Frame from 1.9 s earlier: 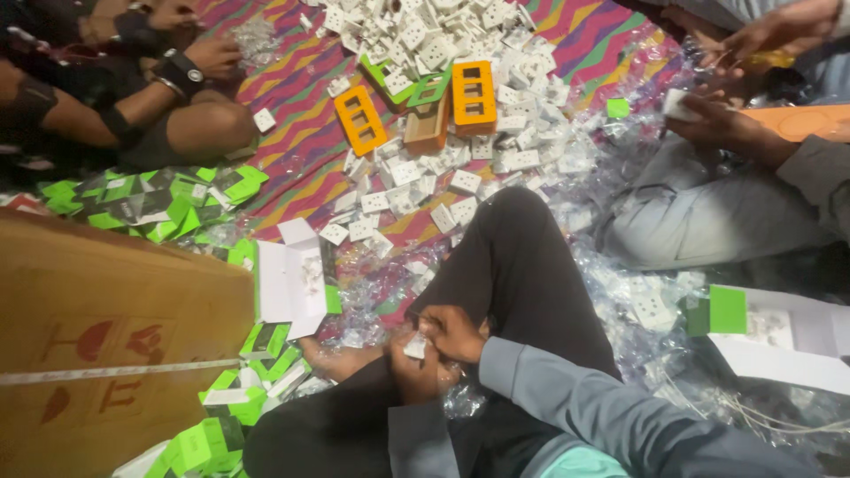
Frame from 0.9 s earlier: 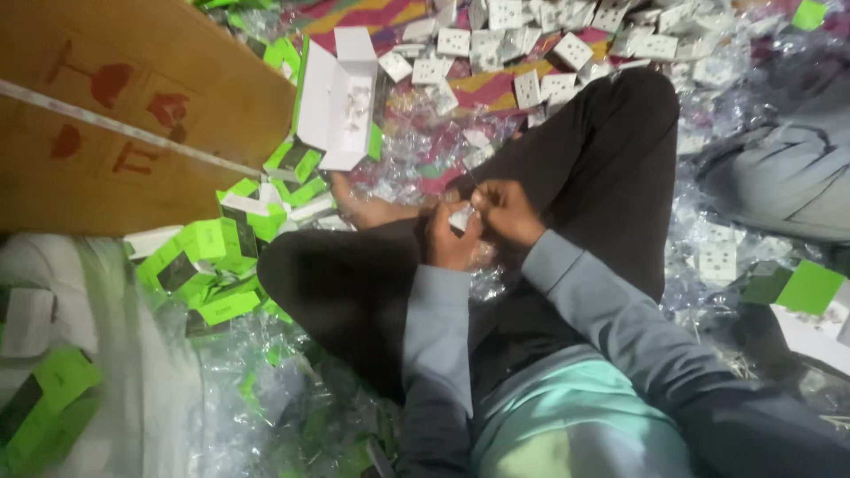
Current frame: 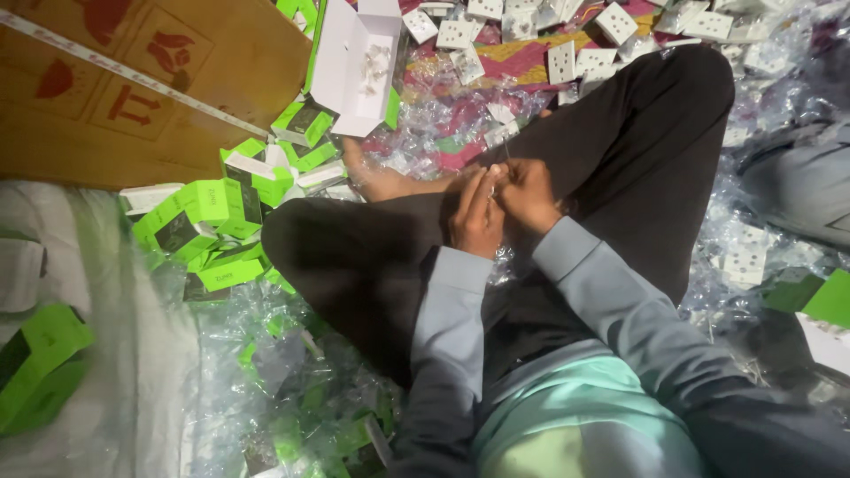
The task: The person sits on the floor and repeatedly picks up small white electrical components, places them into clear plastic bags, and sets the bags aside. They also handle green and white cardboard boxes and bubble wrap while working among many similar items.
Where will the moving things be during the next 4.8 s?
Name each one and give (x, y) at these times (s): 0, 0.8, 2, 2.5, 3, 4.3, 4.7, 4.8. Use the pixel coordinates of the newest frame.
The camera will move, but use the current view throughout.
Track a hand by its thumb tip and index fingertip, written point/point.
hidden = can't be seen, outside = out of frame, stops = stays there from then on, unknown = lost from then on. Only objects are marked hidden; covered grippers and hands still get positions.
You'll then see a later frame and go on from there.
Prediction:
white electrical socket: (491, 193) (481, 192) (502, 199) (473, 199) (486, 183) hidden hidden hidden
left hand: (490, 195)/(491, 169) (483, 196)/(476, 170) (513, 206)/(496, 180) (454, 183)/(474, 182) (472, 188)/(474, 176) (227, 329)/(225, 299) (304, 304)/(296, 285) (354, 247)/(349, 237)
right hand: (493, 170)/(495, 181) (498, 168)/(495, 176) (546, 159)/(552, 150) (462, 209)/(457, 183) (493, 184)/(480, 171) (521, 95)/(524, 83) (537, 54)/(560, 20) (519, 73)/(533, 50)

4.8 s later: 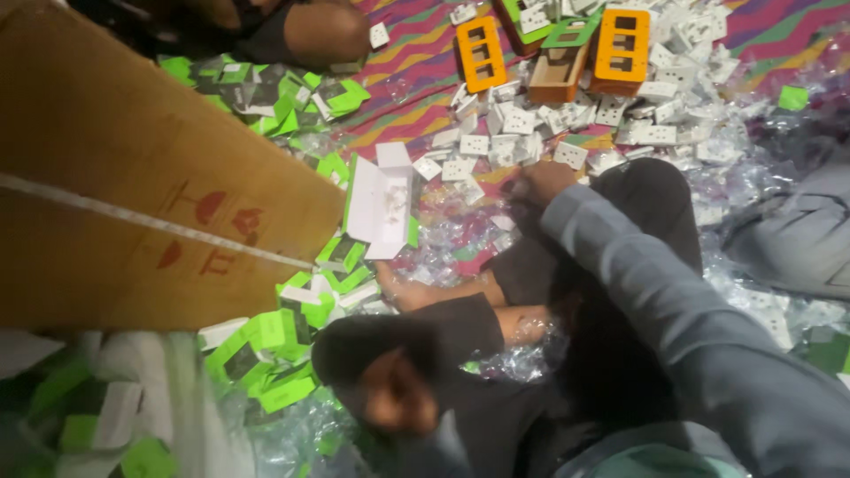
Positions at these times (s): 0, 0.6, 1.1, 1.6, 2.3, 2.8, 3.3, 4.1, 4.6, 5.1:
white electrical socket: hidden (485, 295) (474, 299) (483, 310) (486, 289) (501, 287) (499, 287) (500, 286) (510, 298) (492, 299)
small yellow-handled screwdriver: hidden (502, 275) (506, 306) hidden hidden (521, 257) (521, 262) (519, 269) (522, 266) (525, 263)
left hand: (394, 360)/(389, 351) (459, 273)/(477, 274) (452, 284)/(462, 286) (459, 283)/(465, 282) (494, 284)/(480, 268) (507, 295)/(492, 280) (510, 296)/(491, 276) (507, 294)/(492, 274) (512, 305)/(506, 289) (486, 304)/(487, 283)
right hand: (516, 190)/(524, 171) (513, 278)/(504, 266) (518, 324)/(504, 313) (495, 316)/(484, 296) (509, 279)/(504, 275) (515, 263)/(512, 264) (516, 255)/(514, 249) (505, 277)/(501, 272) (513, 278)/(524, 286) (515, 275)/(521, 291)

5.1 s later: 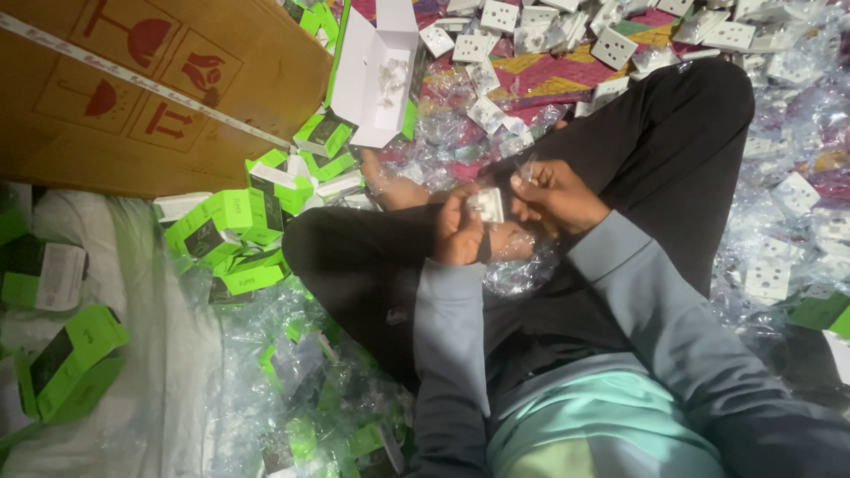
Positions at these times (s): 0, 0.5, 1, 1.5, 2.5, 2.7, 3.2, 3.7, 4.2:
white electrical socket: (486, 206) (491, 208) (508, 213) (494, 206) (486, 232) (495, 237) (480, 228) (498, 231) (497, 220)
small yellow-handled screwdriver: (530, 170) (519, 188) (534, 180) (535, 178) hidden hidden hidden hidden hidden
left hand: (478, 210)/(483, 187) (487, 202)/(489, 189) (501, 217)/(503, 195) (485, 195)/(494, 183) (474, 207)/(479, 201) (486, 201)/(489, 209) (471, 194)/(475, 197) (486, 199)/(491, 190) (479, 185)/(482, 171)
right hand: (516, 183)/(518, 202) (509, 200)/(510, 195) (517, 191)/(518, 200) (518, 173)/(517, 179) (504, 229)/(493, 217) (510, 227)/(498, 217) (532, 191)/(527, 168) (511, 225)/(508, 223) (441, 108)/(451, 82)

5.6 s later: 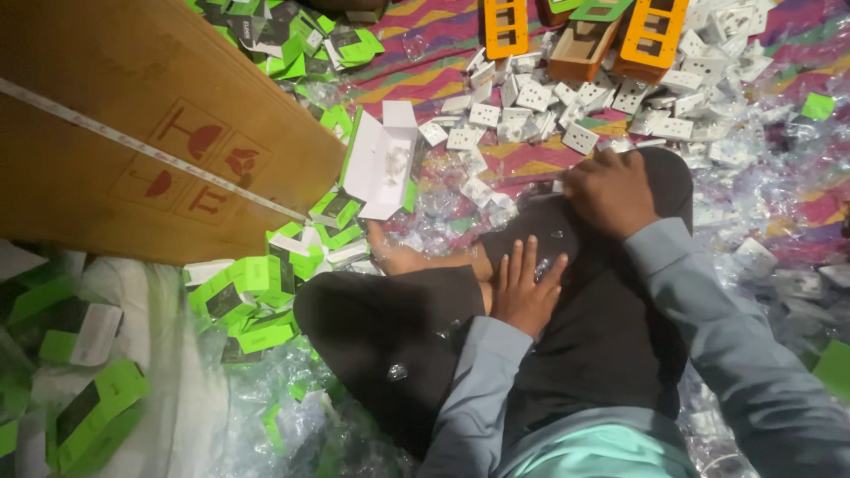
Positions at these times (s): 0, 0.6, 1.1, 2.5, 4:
white electrical socket: (477, 191) (477, 191) (468, 179) (470, 199) (476, 216)
clear plastic wrapper: hidden hidden (471, 178) (468, 197) (478, 217)
left hand: (556, 284)/(557, 261) (469, 340)/(457, 336) (539, 356)/(529, 323) (473, 368)/(471, 350) (453, 230)/(441, 217)
right hand: (572, 194)/(567, 171) (464, 208)/(477, 188) (466, 196)/(490, 183) (467, 220)/(490, 200) (472, 240)/(476, 214)

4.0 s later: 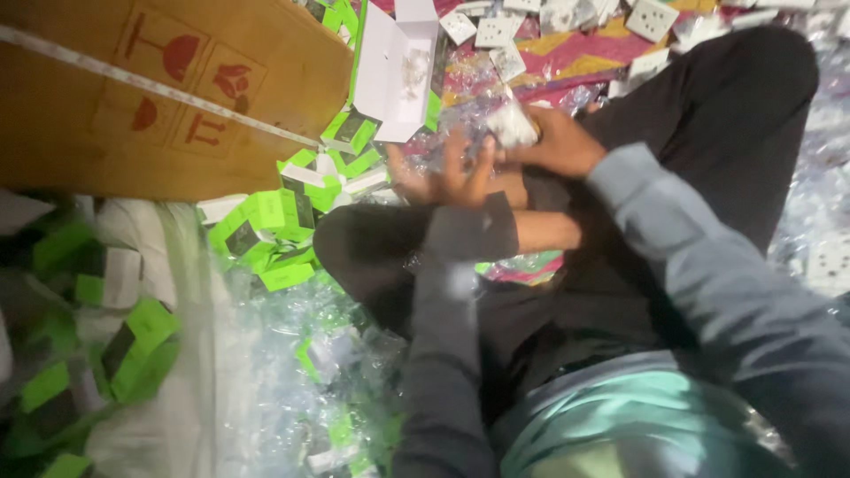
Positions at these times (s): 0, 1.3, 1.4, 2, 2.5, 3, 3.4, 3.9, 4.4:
white electrical socket: (511, 126) (499, 188) (503, 188) (511, 188) (502, 192) (498, 192) (495, 200) (523, 203) (529, 200)
small yellow-handled screwdriver: hidden hidden hidden (535, 207) (532, 212) (522, 209) (524, 217) (540, 194) (553, 193)
clear plastic wrapper: (511, 126) (508, 182) (513, 181) (520, 183) (511, 185) (504, 188) (502, 195) hidden hidden
left hand: (482, 144)/(469, 129) (464, 159)/(500, 155) (461, 162)/(501, 157) (473, 173)/(509, 170) (468, 172)/(497, 170) (465, 169)/(488, 169) (465, 173)/(475, 172) (506, 170)/(517, 164) (540, 185)/(539, 178)
right hand: (504, 155)/(509, 122) (544, 197)/(534, 176) (541, 208)/(527, 188) (544, 213)/(531, 195) (553, 227)/(529, 207) (544, 226)/(527, 201) (540, 233)/(522, 211) (540, 215)/(553, 198) (546, 209)/(559, 195)

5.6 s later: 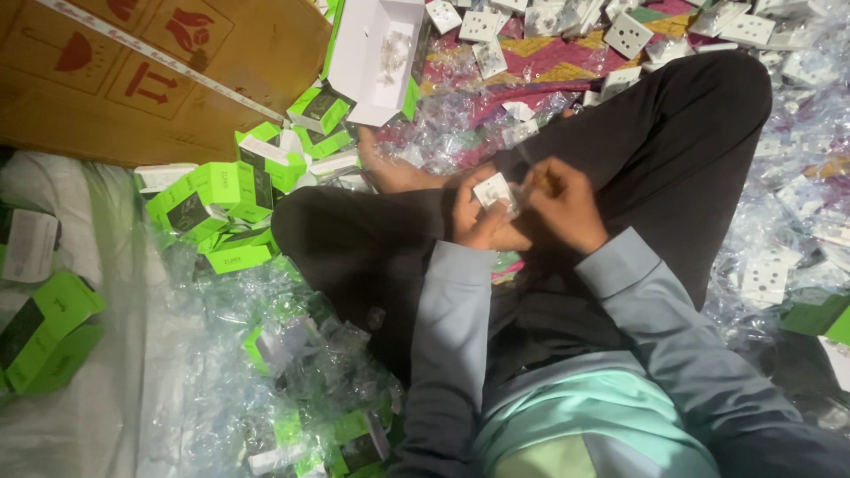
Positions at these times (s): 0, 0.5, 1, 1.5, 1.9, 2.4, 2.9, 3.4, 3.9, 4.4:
white electrical socket: (493, 193) (489, 191) (498, 187) (502, 178) (501, 178) (481, 177) (469, 185) (475, 190) stops
small yellow-handled screwdriver: (542, 178) (522, 195) (523, 195) (491, 131) (459, 65) (520, 160) (543, 147) (532, 160) hidden hidden
clear plastic wrapper: (507, 200) (498, 197) (502, 191) (507, 181) (506, 181) (497, 191) (524, 183) (530, 219) (513, 250) (505, 243)
left hand: (503, 202)/(489, 172) (497, 200)/(485, 174) (506, 197)/(491, 171) (508, 181)/(492, 156) (512, 173)/(491, 151) (473, 167)/(458, 153) (465, 174)/(463, 161) (452, 167)/(467, 157) (454, 167)/(465, 162) (466, 173)/(465, 164)
right hand: (530, 192)/(531, 184) (516, 208)/(519, 194) (520, 209)/(531, 199) (552, 157)/(558, 154) (455, 93)/(468, 72) (509, 172)/(515, 180) (534, 164)/(533, 159) (518, 212)/(528, 148) (513, 243)/(486, 209) (515, 242)/(486, 197)

